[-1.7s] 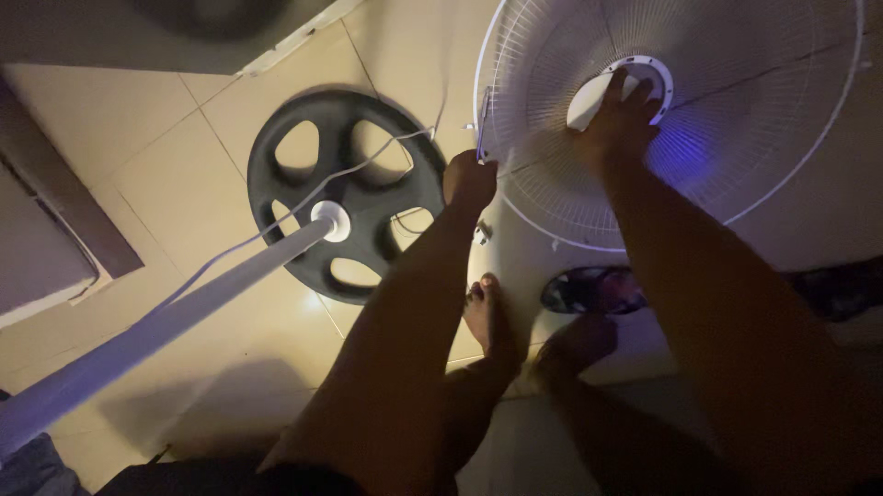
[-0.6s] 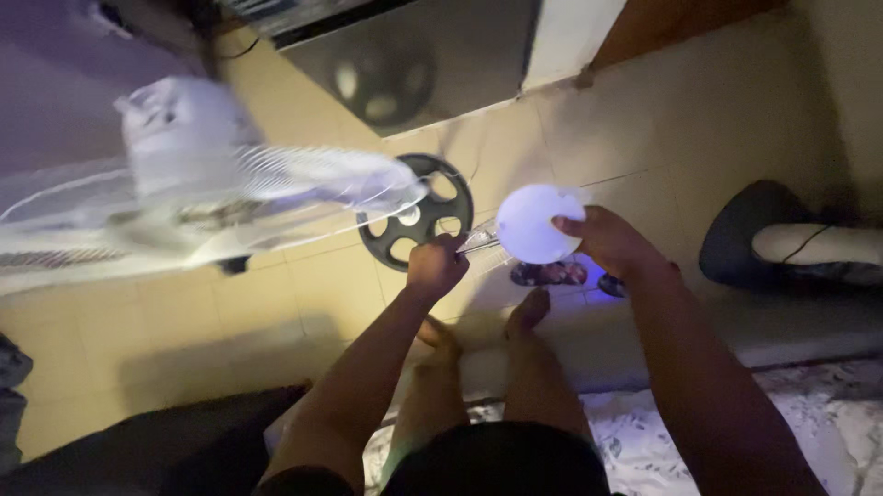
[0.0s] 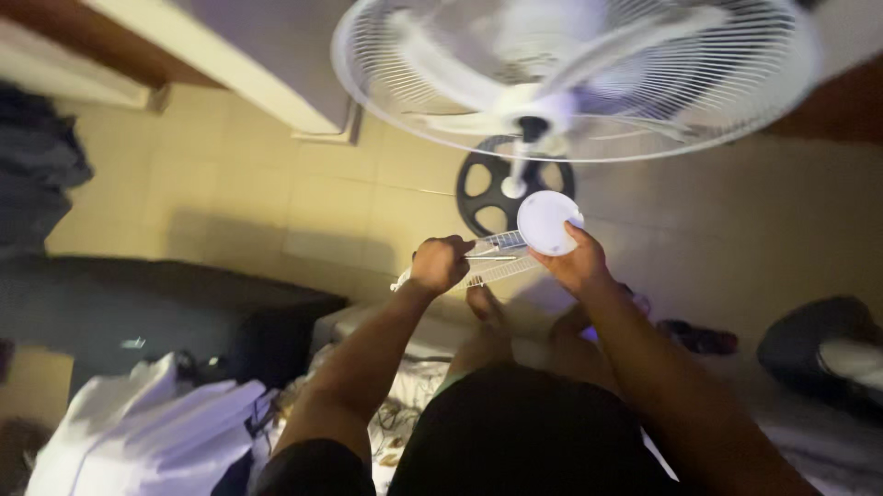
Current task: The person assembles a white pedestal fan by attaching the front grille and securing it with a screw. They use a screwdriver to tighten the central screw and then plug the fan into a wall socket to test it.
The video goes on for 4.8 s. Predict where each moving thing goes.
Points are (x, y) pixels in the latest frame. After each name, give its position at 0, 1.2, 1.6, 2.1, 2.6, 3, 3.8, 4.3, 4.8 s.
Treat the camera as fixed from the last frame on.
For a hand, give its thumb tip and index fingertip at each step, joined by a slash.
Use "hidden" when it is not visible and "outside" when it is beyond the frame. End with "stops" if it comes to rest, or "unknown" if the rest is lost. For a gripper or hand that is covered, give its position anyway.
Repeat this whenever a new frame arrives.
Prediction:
white wire front fan grille: (480, 265) (375, 243) (394, 220) (425, 227) (428, 246) (435, 245) (406, 236) (421, 220) (403, 216)
round white logo cap: (549, 222) (429, 234) (452, 199) (497, 162) (486, 223) (492, 223) (587, 158) (569, 153) (506, 154)
dark-handled screwdriver: (480, 256) (370, 230) (378, 215) (410, 227) (408, 241) (415, 240) (376, 250) (419, 219) (384, 199)
left hand: (463, 259)/(474, 245) (379, 218)/(385, 206) (388, 197)/(400, 182) (420, 209)/(431, 183) (438, 224)/(446, 194) (446, 221)/(447, 192) (387, 214)/(389, 185) (429, 194)/(426, 165) (396, 173)/(397, 151)
right hand: (569, 225)/(551, 217) (442, 230)/(431, 232) (475, 213)/(470, 204) (526, 160)/(506, 143) (514, 262)/(498, 225) (511, 268)/(499, 197) (592, 202)/(594, 123) (587, 198)/(570, 114) (534, 201)/(494, 116)

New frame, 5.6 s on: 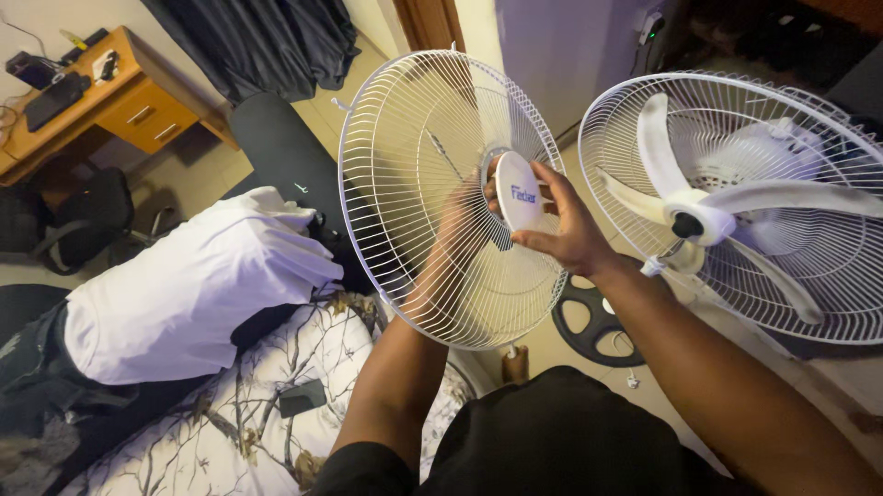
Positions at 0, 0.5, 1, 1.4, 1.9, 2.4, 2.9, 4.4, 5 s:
white wire front fan grille: (453, 200) (457, 176) (461, 181) (467, 186) (477, 192) (471, 183) (455, 180) (555, 187) (552, 165)
round white logo cap: (519, 194) (530, 160) (523, 183) (526, 187) (529, 190) (533, 188) (526, 186) (548, 194) (538, 171)
dark-handled screwdriver: (458, 176) (464, 148) (476, 147) (483, 145) (495, 142) (497, 133) (486, 126) (534, 156) (515, 145)
left hand: (475, 166)/(500, 160) (477, 141)/(500, 135) (502, 149)/(523, 160) (503, 156)/(522, 165) (510, 158)/(524, 175) (501, 148)/(528, 158) (503, 135)/(516, 160) (563, 171)/(533, 177) (562, 175)/(514, 140)
right hand: (519, 238)/(538, 164) (543, 196)/(540, 128) (535, 234)/(536, 145) (544, 236)/(521, 160) (538, 219)/(542, 154) (526, 216)/(545, 152) (516, 225)/(542, 146) (614, 176)/(542, 166) (594, 151)/(534, 149)

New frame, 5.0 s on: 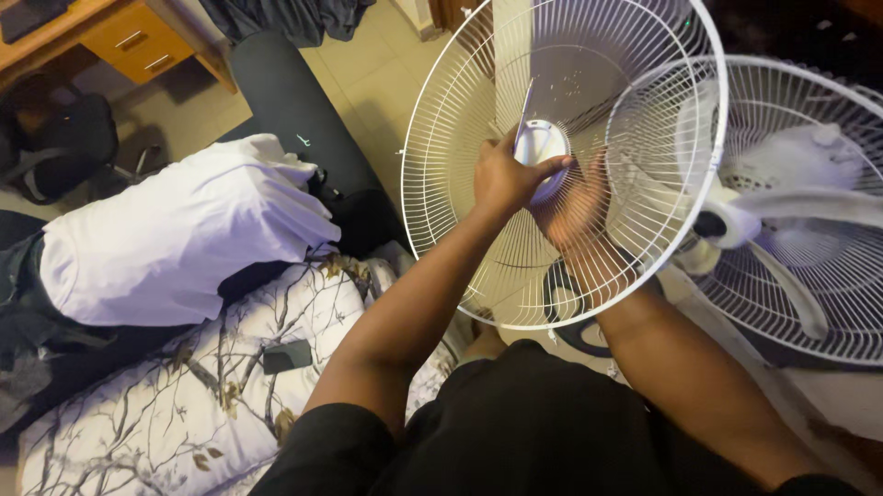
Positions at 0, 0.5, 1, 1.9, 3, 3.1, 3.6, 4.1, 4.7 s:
white wire front fan grille: (559, 154) (569, 95) (556, 86) (565, 78) (553, 70) (551, 66) (542, 68) (523, 72) (540, 66)
round white logo cap: (542, 158) (543, 98) (533, 83) (535, 77) (519, 60) stops
dark-handled screwdriver: (521, 127) (522, 69) (514, 63) (505, 59) (483, 59) (482, 57) (486, 66) (483, 89) (483, 83)
left hand: (568, 167)/(520, 121) (566, 116)/(514, 54) (555, 106)/(518, 57) (553, 92)/(508, 53) (534, 60)/(488, 44) (533, 57)/(488, 45) (529, 58)/(497, 63) (524, 54)/(524, 67) (527, 77)/(500, 97)
right hand: (608, 146)/(542, 134) (579, 98)/(546, 91) (559, 80)/(532, 70) (570, 68)/(531, 61) (574, 85)/(536, 81) (574, 81)/(538, 78) (567, 75)/(532, 73) (557, 76)/(523, 74) (551, 79)/(519, 79)

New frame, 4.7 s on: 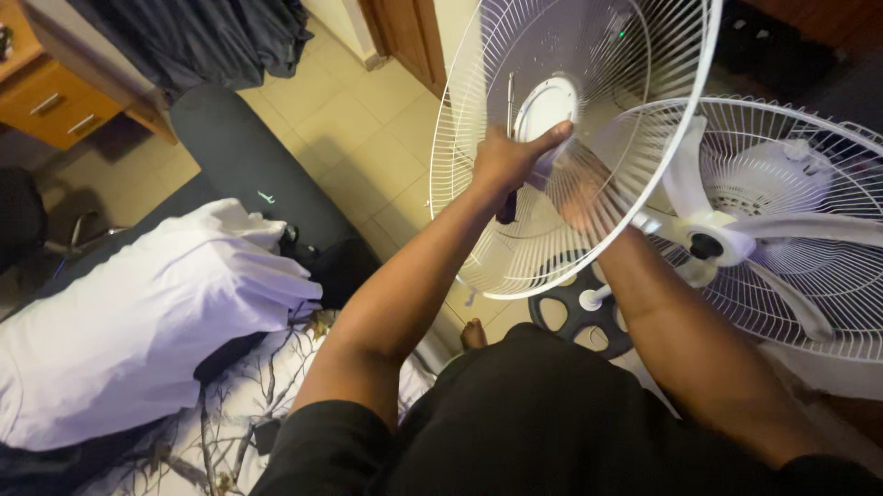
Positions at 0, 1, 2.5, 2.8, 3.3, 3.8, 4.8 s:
white wire front fan grille: (568, 121) (589, 126) (581, 129) (589, 117) (572, 118) (569, 139) (536, 146)
round white logo cap: (546, 117) (548, 118) (549, 118) (562, 111) (529, 116) (527, 135) (530, 143)
dark-handled screwdriver: (509, 141) (509, 144) (514, 180) (525, 178) (520, 138) (521, 139) (503, 135)
left hand: (562, 135)/(522, 150) (566, 135)/(520, 169) (569, 135)/(534, 173) (579, 120)/(543, 166) (556, 139)/(538, 141) (560, 132)/(540, 126) (544, 124)/(540, 133)
right hand: (584, 134)/(545, 134) (603, 131)/(567, 129) (598, 111)/(568, 111) (595, 116)/(568, 117) (593, 125)/(568, 125) (584, 133)/(550, 130) (599, 116)/(533, 119)

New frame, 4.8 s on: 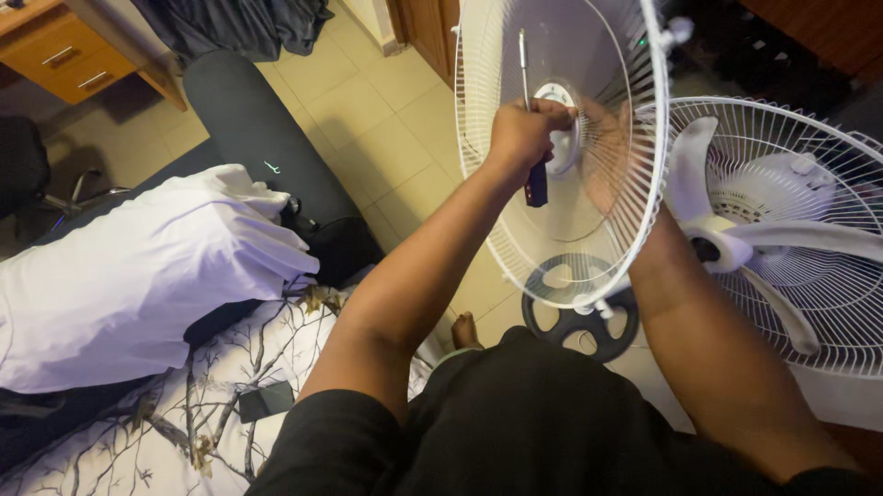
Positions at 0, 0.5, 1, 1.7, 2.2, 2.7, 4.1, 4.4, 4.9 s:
white wire front fan grille: (563, 131) (601, 119) (595, 110) (554, 104) (594, 110) (601, 111) (567, 126) (553, 136) (532, 166)
round white logo cap: (557, 127) (568, 117) (552, 110) (532, 97) (568, 109) (571, 114) (561, 119) (565, 140) (504, 173)
dark-handled screwdriver: (530, 117) (557, 133) (559, 120) (534, 100) (568, 105) (553, 113) (532, 125) (532, 141) (554, 123)
left hand: (574, 109)/(568, 118) (580, 156)/(587, 99) (567, 157)/(571, 133) (565, 111)/(543, 88) (590, 142)/(573, 120) (603, 152)/(549, 72) (598, 162)/(538, 106) (596, 165)/(540, 114) (570, 149)/(537, 112)
right hand: (634, 102)/(564, 102) (658, 98)/(582, 93) (665, 103)/(581, 99) (633, 101)/(570, 106) (661, 102)/(600, 100) (659, 110)/(600, 103) (646, 123)/(599, 107) (637, 127)/(592, 108) (612, 153)/(590, 130)

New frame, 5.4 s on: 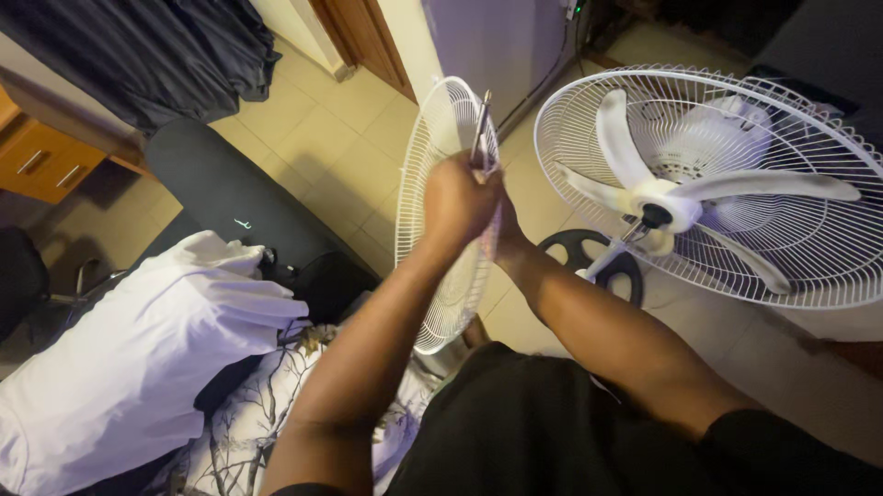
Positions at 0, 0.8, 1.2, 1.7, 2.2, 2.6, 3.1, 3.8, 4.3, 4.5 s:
white wire front fan grille: (447, 220) (422, 263) (492, 307) (644, 313) (833, 244) (837, 228) (847, 229) (863, 233) (866, 233) (858, 236)
round white logo cap: hidden hidden hidden hidden (770, 305) (778, 292) (777, 288) (784, 292) stops
dark-handled screwdriver: (480, 135) (419, 213) (503, 276) (662, 256) (837, 142) (819, 114) (813, 122) (827, 115) outside outside
left hand: (499, 172)/(485, 164) (411, 241)/(409, 237) (485, 293)/(488, 290) (624, 283)/(636, 269) (801, 217)/(860, 115) (800, 184)/(841, 97) (799, 181)/(839, 92) (802, 182)/(865, 93) (877, 190)/outside (875, 190)/outside
right hand: (487, 175)/(462, 174) (480, 263)/(499, 207) (525, 305)/(527, 299) (682, 319)/(687, 312) outside outside outside outside outside outside

